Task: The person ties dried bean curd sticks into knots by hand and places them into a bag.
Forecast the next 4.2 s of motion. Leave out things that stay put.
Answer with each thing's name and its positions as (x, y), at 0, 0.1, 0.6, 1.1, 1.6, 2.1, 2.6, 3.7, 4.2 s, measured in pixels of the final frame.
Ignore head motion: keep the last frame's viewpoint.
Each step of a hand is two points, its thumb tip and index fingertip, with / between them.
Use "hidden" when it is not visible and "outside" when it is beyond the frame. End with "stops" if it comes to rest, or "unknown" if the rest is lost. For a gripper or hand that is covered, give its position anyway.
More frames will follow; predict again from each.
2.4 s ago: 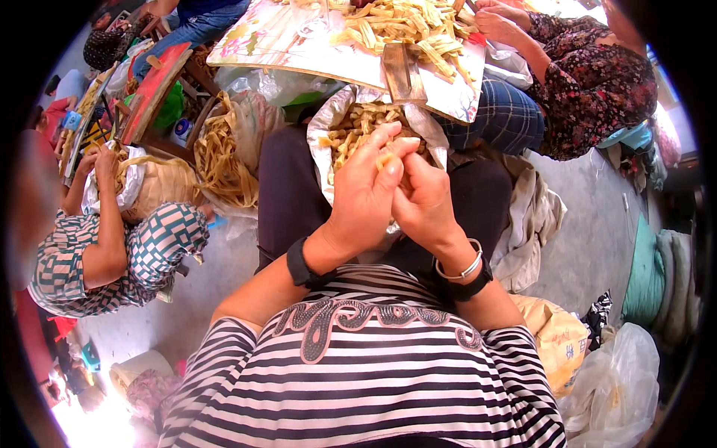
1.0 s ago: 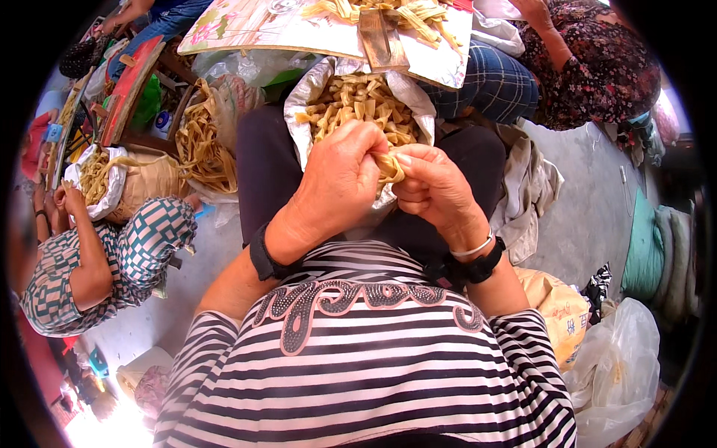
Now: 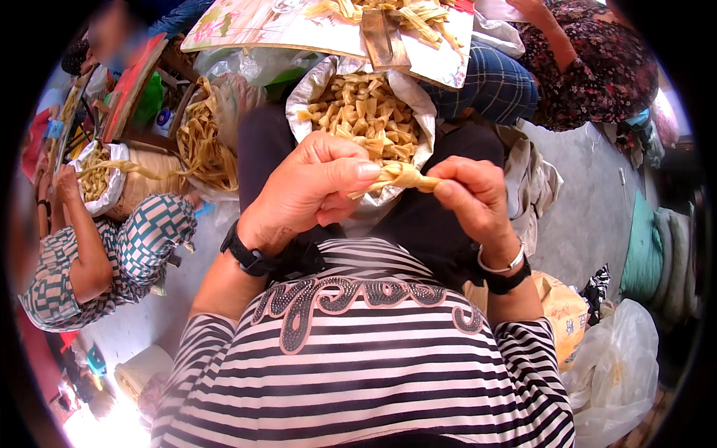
short dried bean curd stick: (401, 176) (404, 177) (389, 193) (385, 40) (361, 70) hidden hidden hidden hidden
long dried bean curd stick: hidden hidden hidden hidden hidden hidden hidden (489, 182) (561, 156)
left hand: (376, 158)/(353, 197) (376, 165)/(354, 201) (374, 199)/(369, 195) (372, 45)/(366, 43) (341, 42)/(377, 70) (351, 119)/(350, 105) (342, 123)/(342, 112) (346, 117)/(344, 109) (353, 118)/(356, 101)
right hand: (434, 181)/(428, 181) (440, 175)/(436, 182) (411, 181)/(414, 184) (411, 38)/(407, 40) (438, 5)/(431, 3) (518, 144)/(512, 144) (463, 183)/(459, 179) (480, 190)/(479, 190) (591, 146)/(585, 140)

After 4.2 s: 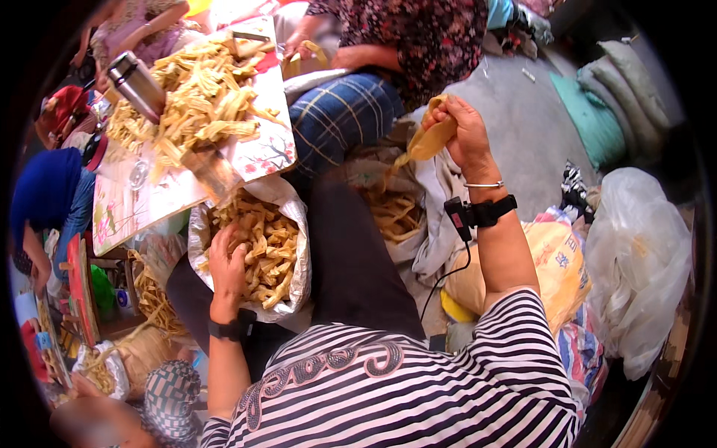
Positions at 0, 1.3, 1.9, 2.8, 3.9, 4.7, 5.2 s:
long dried bean curd stick: (429, 137) (84, 250) (159, 276) (418, 273) (148, 241) (168, 248) (183, 247)
left hand: (240, 245)/(233, 228) (123, 344)/(103, 226) (138, 264)/(160, 255) (110, 204)/(108, 234) (144, 231)/(160, 220) (157, 239)/(173, 249) (161, 254)/(166, 234)
right hand: (451, 100)/(442, 100) (91, 249)/(102, 271) (164, 280)/(175, 301) (535, 282)/(516, 290) (163, 240)/(171, 248) (190, 261)/(203, 281) (201, 252)/(197, 258)

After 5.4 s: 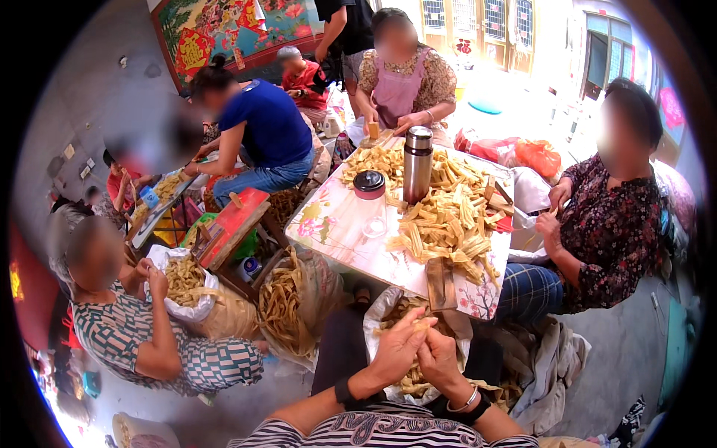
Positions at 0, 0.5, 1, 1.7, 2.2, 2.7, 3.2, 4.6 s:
long dried bean curd stick: (420, 326) (432, 353) (430, 348) (436, 348) (424, 360) (441, 354) (442, 281) (427, 341)
left hand: (420, 331)/(429, 316) (419, 345)/(430, 339) (415, 342)/(424, 340) (428, 344)/(415, 355) (412, 354)/(400, 349) (424, 359)/(419, 357) (430, 284)/(427, 284) (423, 326)/(440, 323)
right hand: (414, 338)/(413, 333) (433, 337)/(429, 346) (440, 350)/(432, 352) (449, 342)/(440, 349) (445, 364)/(445, 367) (460, 350)/(462, 354) (454, 279)/(457, 284) (420, 347)/(426, 337)

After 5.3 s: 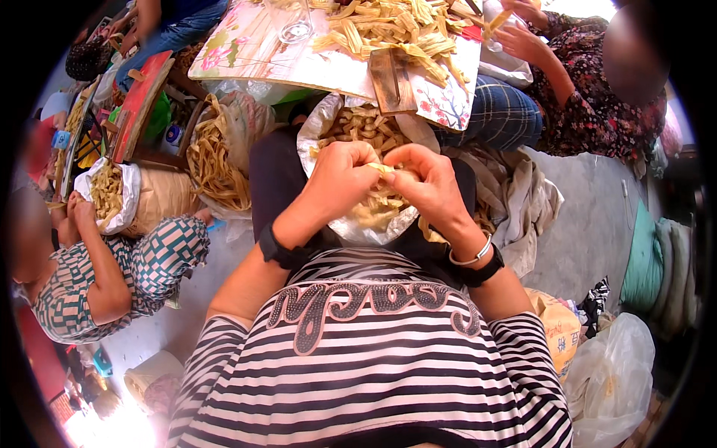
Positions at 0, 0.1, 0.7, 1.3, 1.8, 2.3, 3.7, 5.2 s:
long dried bean curd stick: (382, 170) (381, 175) (386, 164) (390, 183) (402, 85) (385, 117) (377, 178) (388, 192)
left hand: (373, 172)/(370, 175) (375, 175)/(372, 177) (385, 173)/(369, 173) (368, 178)/(357, 166) (378, 94)/(375, 90) (390, 129)/(387, 119) (365, 177)/(364, 176) (380, 198)/(377, 175)
right hand: (388, 173)/(388, 174) (390, 177)/(386, 173) (399, 165)/(394, 166) (410, 181)/(409, 187) (419, 86)/(417, 94) (398, 110)/(394, 124) (386, 178)/(380, 179) (389, 187)/(390, 188)

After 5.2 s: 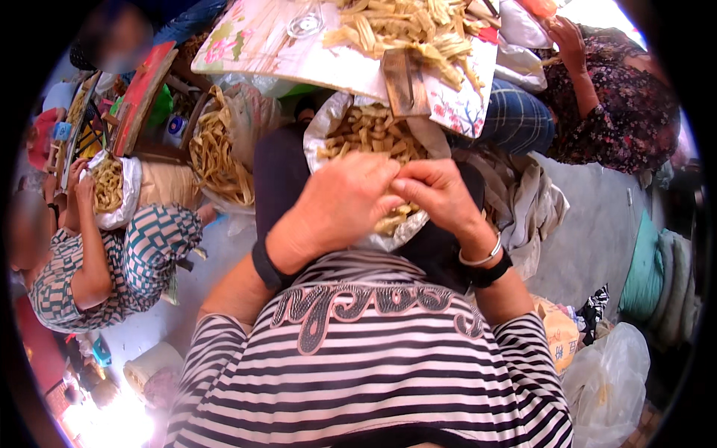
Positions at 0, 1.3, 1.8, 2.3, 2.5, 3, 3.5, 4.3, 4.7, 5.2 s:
long dried bean curd stick: (399, 190) (377, 118) (422, 84) (435, 123) (426, 153) (413, 186) (413, 181) (417, 131) (433, 94) (465, 144)
left hand: (390, 197)/(388, 172) (375, 91)/(404, 107) outside (411, 142)/(431, 123) (410, 159)/(411, 151) (393, 169)/(394, 165) (399, 181)/(380, 196) (393, 142)/(388, 138) (384, 87)/(378, 85) (387, 179)/(383, 166)
right hand: (400, 185)/(401, 186) (392, 119)/(386, 142) (494, 100)/(465, 132) (424, 134)/(417, 150) (439, 148)/(441, 175) (432, 198)/(417, 190) (434, 177)/(418, 174) (439, 132)/(440, 137) (437, 86)/(439, 90) (448, 144)/(448, 164)

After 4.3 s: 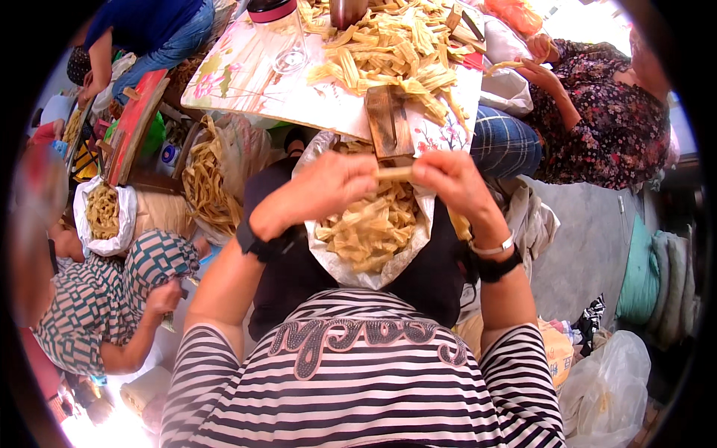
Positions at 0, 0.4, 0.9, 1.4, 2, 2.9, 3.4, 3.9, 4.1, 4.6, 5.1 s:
long dried bean curd stick: (397, 174) (415, 129) (445, 181) (393, 222) (403, 214) (331, 173) (381, 176) (371, 213) (381, 211) (383, 189) (392, 209)
left hand: (373, 186)/(369, 181) (366, 127)/(360, 124) (372, 216)/(367, 203) (372, 234)/(374, 222) (385, 230)/(379, 219) (188, 102)/(245, 117) (367, 196)/(377, 173) (364, 211)/(365, 207) (367, 209)/(366, 207) (385, 210)/(375, 197) (362, 206)/(352, 223)
right hand: (417, 173)/(419, 177) (418, 121)/(420, 125) (428, 182)/(429, 201) (381, 222)/(386, 244) (419, 221)/(410, 230) (375, 188)/(367, 210) (371, 186)/(372, 195) (383, 225)/(378, 219) (385, 223)/(379, 212) (399, 198)/(383, 191) (425, 210)/(423, 217)

